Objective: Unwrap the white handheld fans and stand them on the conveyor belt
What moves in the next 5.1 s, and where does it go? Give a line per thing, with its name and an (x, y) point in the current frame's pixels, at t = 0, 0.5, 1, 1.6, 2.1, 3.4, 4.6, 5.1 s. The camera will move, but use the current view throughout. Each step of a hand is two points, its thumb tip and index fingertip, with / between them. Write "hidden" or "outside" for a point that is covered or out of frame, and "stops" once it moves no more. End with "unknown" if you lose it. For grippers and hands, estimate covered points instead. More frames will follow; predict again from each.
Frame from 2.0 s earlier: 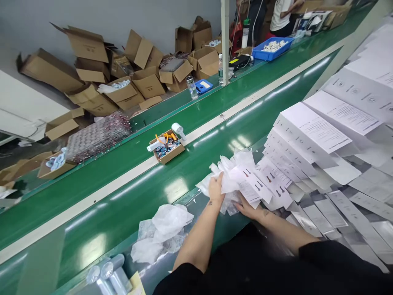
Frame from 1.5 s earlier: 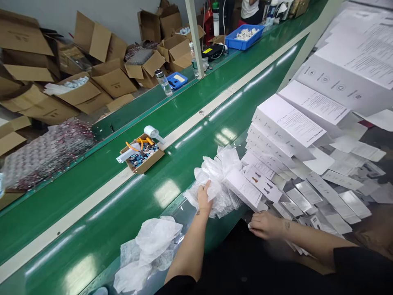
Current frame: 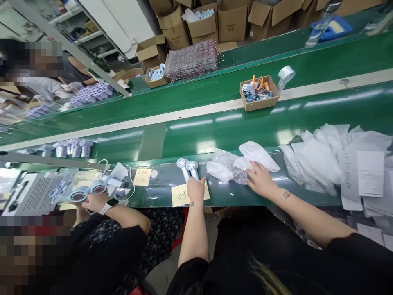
white handheld fan: (193, 170) (254, 183) (273, 204) (284, 203) (343, 188) (299, 228) (265, 224) (224, 187)
white wrapping bag: (219, 171) (212, 193) (240, 205) (262, 214) (269, 197) (255, 191) (252, 219) (227, 189)
left hand: (203, 177)/(195, 179) (239, 199)/(236, 194) (233, 209)/(227, 196) (256, 198)/(256, 197) (298, 209)/(285, 201) (276, 210)/(266, 204) (305, 264)/(303, 265) (189, 175)/(186, 178)
right hand: (247, 181)/(245, 174) (255, 175)/(249, 177) (272, 196)/(265, 200) (290, 221)/(285, 199) (341, 212)/(332, 186) (291, 225)/(285, 217) (264, 213)/(260, 217) (226, 189)/(226, 185)

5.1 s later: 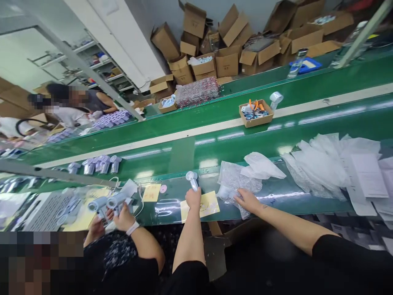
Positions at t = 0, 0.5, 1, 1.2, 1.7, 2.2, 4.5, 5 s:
white handheld fan: (233, 197) (232, 195) (232, 195) (232, 195) (232, 195) (232, 195) (235, 268) hidden
white handheld fan: (193, 181) (290, 180) (325, 196) (317, 187) (321, 214) (315, 219) (226, 276) hidden
white wrapping bag: (236, 199) (232, 195) (232, 195) (232, 195) (232, 195) (232, 195) (240, 269) hidden
white wrapping bag: (265, 165) (265, 165) (275, 158) (290, 168) (288, 186) (284, 194) (226, 273) hidden
left hand: (198, 186)/(196, 190) (266, 173)/(269, 180) (279, 169)/(281, 170) (295, 183)/(293, 181) (285, 189)/(284, 190) (314, 208)/(314, 210) outside/(233, 268) unknown
right hand: (235, 198)/(235, 194) (286, 173)/(284, 172) (329, 189)/(312, 181) (322, 183)/(305, 176) (315, 205)/(308, 202) (307, 202)/(311, 205) unknown

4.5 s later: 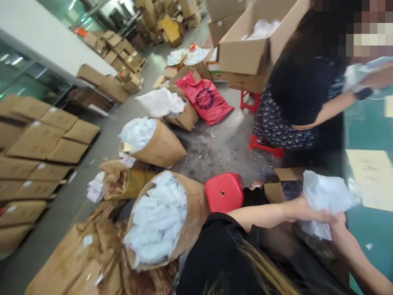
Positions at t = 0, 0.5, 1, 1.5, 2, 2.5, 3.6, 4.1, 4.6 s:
white handheld fan: (325, 199) (171, 201) hidden hidden hidden hidden hidden hidden hidden
white handheld fan: (332, 190) (171, 196) hidden hidden hidden hidden hidden hidden hidden
white wrapping bag: (323, 203) (171, 203) hidden hidden hidden hidden hidden hidden hidden
white wrapping bag: (332, 190) (169, 198) hidden hidden hidden hidden hidden hidden hidden
left hand: (340, 220)/(339, 200) (180, 210)/(176, 208) (203, 202)/(205, 203) (361, 203)/(362, 203) (383, 252)/outside outside outside outside outside

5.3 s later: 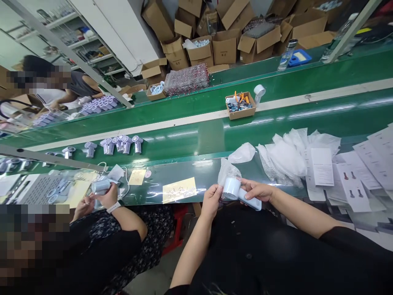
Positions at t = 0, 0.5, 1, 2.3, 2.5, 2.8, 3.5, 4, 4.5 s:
white handheld fan: (241, 193) (246, 194) (225, 175) (214, 172) stops
translucent bubble wrap bag: (227, 172) (227, 182) (224, 175) (213, 170) stops
white wrapping bag: (242, 153) (242, 153) (242, 153) (230, 160) (223, 173) (220, 187) (202, 199) (209, 182) (227, 185)
left hand: (220, 187)/(223, 192) (235, 197)/(237, 202) (218, 179)/(217, 179) (244, 184)/(235, 169) (221, 180)/(220, 177) (209, 193)/(210, 190) (203, 212)/(206, 207) (211, 206)/(214, 204) (214, 213)/(219, 207)
right hand: (247, 197)/(232, 181) (242, 186)/(246, 188) (233, 178)/(235, 182) (236, 161)/(237, 161) (235, 168)/(232, 164) (225, 184)/(225, 182) (215, 197)/(209, 187) (220, 187)/(215, 178) (219, 171)/(220, 168)

